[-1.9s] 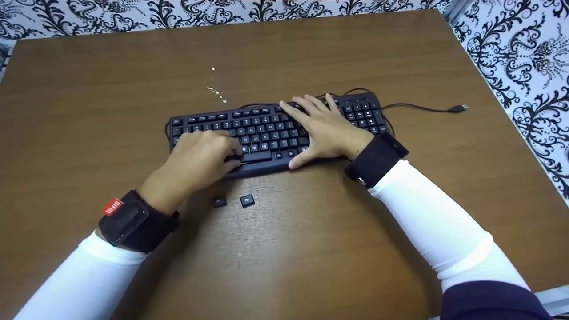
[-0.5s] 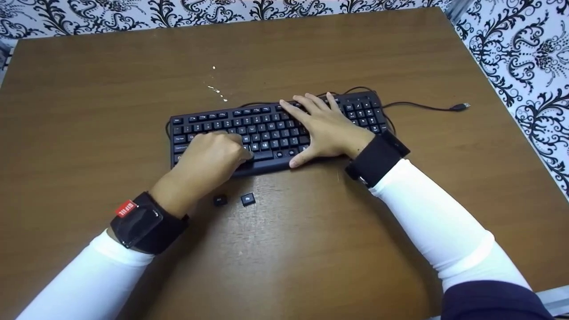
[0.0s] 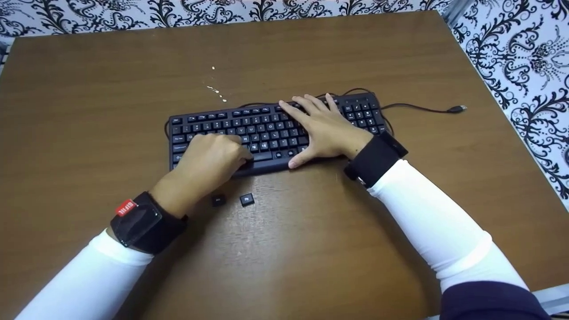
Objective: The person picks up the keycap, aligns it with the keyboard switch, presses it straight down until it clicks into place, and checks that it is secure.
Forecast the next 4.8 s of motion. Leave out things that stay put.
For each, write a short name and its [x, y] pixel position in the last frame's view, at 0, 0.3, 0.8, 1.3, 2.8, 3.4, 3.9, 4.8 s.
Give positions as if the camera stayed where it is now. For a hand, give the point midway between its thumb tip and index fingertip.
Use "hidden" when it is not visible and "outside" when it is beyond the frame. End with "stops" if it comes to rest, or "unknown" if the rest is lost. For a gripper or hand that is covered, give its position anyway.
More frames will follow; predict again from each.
left hand: [249, 160] [240, 163] [222, 201] [220, 202] [271, 156] [279, 155] stops

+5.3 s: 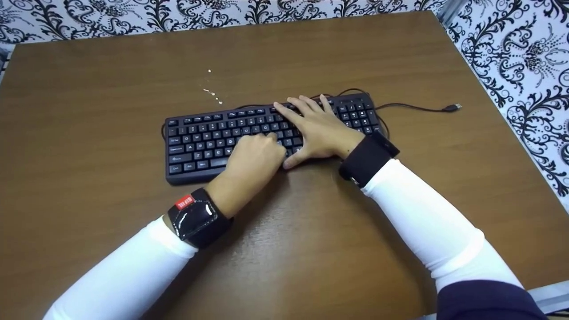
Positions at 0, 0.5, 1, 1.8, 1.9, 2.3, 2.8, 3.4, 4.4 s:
small black keycap with white label: [242, 200] [242, 200] [242, 200] [244, 198] [244, 197] [244, 196] [247, 191] [247, 190] [286, 150]
left hand: [276, 154] [273, 154] [265, 152] [252, 182] [248, 190] [243, 200] [246, 193] [245, 193] [287, 155]

